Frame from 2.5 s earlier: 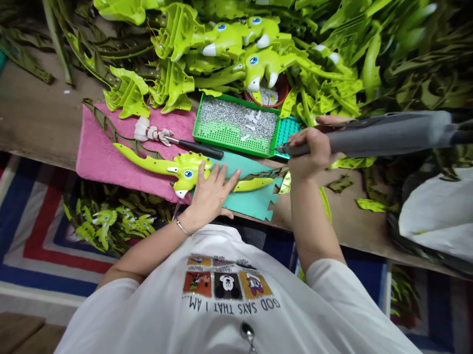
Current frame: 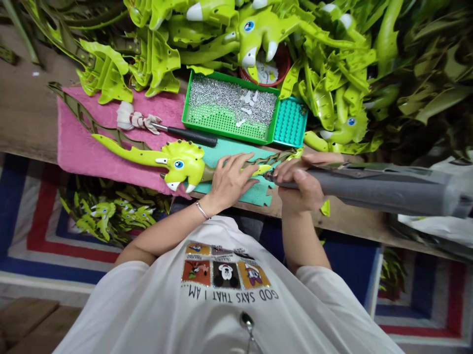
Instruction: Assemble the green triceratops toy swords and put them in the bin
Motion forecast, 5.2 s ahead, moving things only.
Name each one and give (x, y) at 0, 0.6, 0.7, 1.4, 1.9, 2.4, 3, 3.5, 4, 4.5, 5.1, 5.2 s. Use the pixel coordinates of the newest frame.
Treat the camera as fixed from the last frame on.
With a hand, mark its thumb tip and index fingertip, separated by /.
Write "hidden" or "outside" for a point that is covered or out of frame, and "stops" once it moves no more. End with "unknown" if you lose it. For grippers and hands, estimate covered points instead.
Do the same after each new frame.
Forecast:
grey electric screwdriver: (373, 189) (377, 200) (372, 199) (367, 199) (373, 197) (344, 182) (341, 116) (294, 95) (250, 92) stops
assembled green triceratops toy sword: (182, 164) (182, 164) (182, 164) (182, 164) (182, 163) (182, 164) (185, 164) (184, 166) (128, 222) (149, 201) (163, 204) (162, 204)
cloth-wrapped hammer: (157, 127) (157, 127) (157, 127) (157, 127) (157, 127) (157, 127) (157, 127) (157, 127) (157, 127) (156, 130) (163, 168) (161, 192)
left hand: (256, 179)/(257, 169) (251, 175)/(252, 176) (250, 176)/(251, 177) (248, 176)/(250, 177) (250, 178)/(254, 166) (249, 176)/(253, 167) (249, 182)/(256, 168) (153, 163)/(172, 137) (120, 224)/(98, 208) (153, 212)/(128, 195) (160, 220)/(151, 199) (159, 222)/(151, 199)
right hand: (298, 173)/(282, 185) (293, 180)/(279, 192) (291, 181)/(278, 191) (288, 181)/(276, 190) (299, 175)/(285, 186) (283, 169)/(281, 175) (276, 136)/(285, 118) (247, 123)/(262, 117) (233, 147)/(234, 138) (161, 135)/(163, 132) (167, 183)/(154, 152) (170, 204)/(156, 181)

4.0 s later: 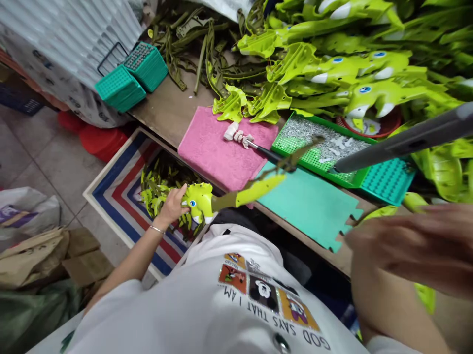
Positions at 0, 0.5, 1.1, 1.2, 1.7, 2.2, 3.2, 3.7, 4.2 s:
assembled green triceratops toy sword: (197, 202) (212, 193) (221, 200) (221, 200) (220, 200) (203, 207) (201, 206) (206, 162) (251, 156)
cloth-wrapped hammer: (250, 144) (250, 142) (271, 168) (258, 185) (249, 196) (278, 184) (275, 158) (267, 157) (267, 157)
left hand: (191, 200)/(186, 182) (212, 203)/(202, 182) (215, 213)/(217, 192) (215, 214)/(218, 192) (213, 213)/(219, 191) (195, 219)/(203, 197) (202, 218)/(193, 192) (213, 178)/(216, 175) (242, 161)/(256, 171)
right hand: (333, 172)/(332, 166) (255, 146)/(253, 144) (269, 180)/(265, 155) (261, 196)/(252, 176) (260, 204)/(246, 184) (278, 198)/(274, 172) (276, 167)/(277, 151) (326, 170)/(317, 167) (337, 151)/(334, 153)

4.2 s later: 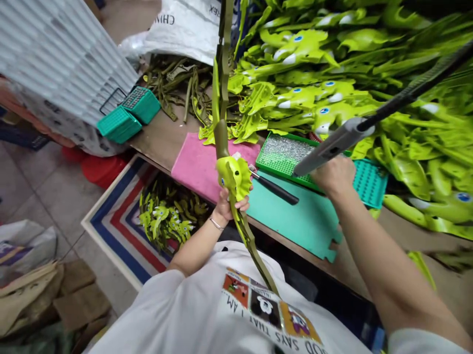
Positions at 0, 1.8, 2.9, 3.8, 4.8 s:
assembled green triceratops toy sword: (234, 177) (177, 223) (155, 218) hidden hidden
hollow green triceratops shell half: (209, 134) (209, 134) (209, 134) (201, 139) (306, 225)
left hand: (228, 181)/(244, 188) (200, 217)/(199, 220) (138, 189)/(133, 186) (202, 125)/(206, 121) (276, 217)/(289, 205)
right hand: (316, 164)/(314, 166) (236, 248)/(227, 237) (219, 240)/(219, 234) (380, 218)/(370, 205) (368, 178)/(362, 177)

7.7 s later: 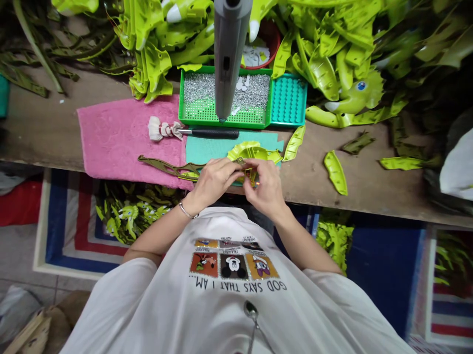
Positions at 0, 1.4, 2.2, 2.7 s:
small flashing LED module: (251, 177) (257, 190) (260, 192) (261, 186)
left hand: (242, 173)/(240, 171) (237, 184)/(245, 180) (236, 185)/(246, 186) (238, 189)/(246, 188)
right hand: (246, 176)/(243, 164) (254, 190)/(254, 180) (253, 188)/(251, 189) (259, 188)/(255, 183)

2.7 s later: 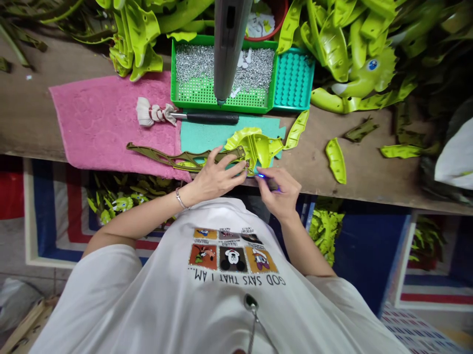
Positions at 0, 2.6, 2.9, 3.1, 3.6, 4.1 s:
small flashing LED module: (261, 176) (256, 169) stops
left hand: (236, 179)/(245, 178) (239, 180)/(248, 172) (239, 188)/(250, 173) (242, 187)/(249, 174) stops
right hand: (259, 177)/(255, 173) (254, 170)/(266, 169) (254, 170)/(264, 172) (263, 158)/(268, 161) (269, 33)/(273, 37) outside

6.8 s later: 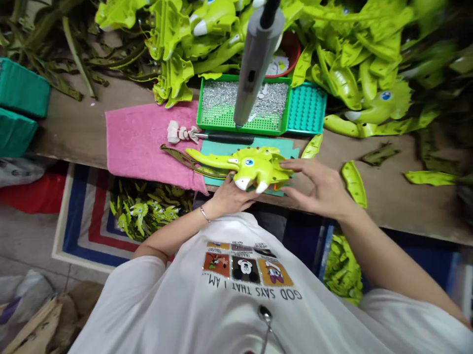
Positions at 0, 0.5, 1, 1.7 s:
hollow green triceratops shell half: (271, 177) (268, 165) (267, 177) (270, 176)
green triceratops shell half with blue eye: (255, 167) (252, 167) (263, 165) (271, 169)
left hand: (252, 200)/(263, 188) (252, 199)/(262, 189) (249, 197)/(263, 189) (242, 179)/(243, 166)
right hand: (278, 189)/(271, 175) (273, 184)/(270, 171) (291, 178)/(288, 167) (298, 175)/(293, 165)

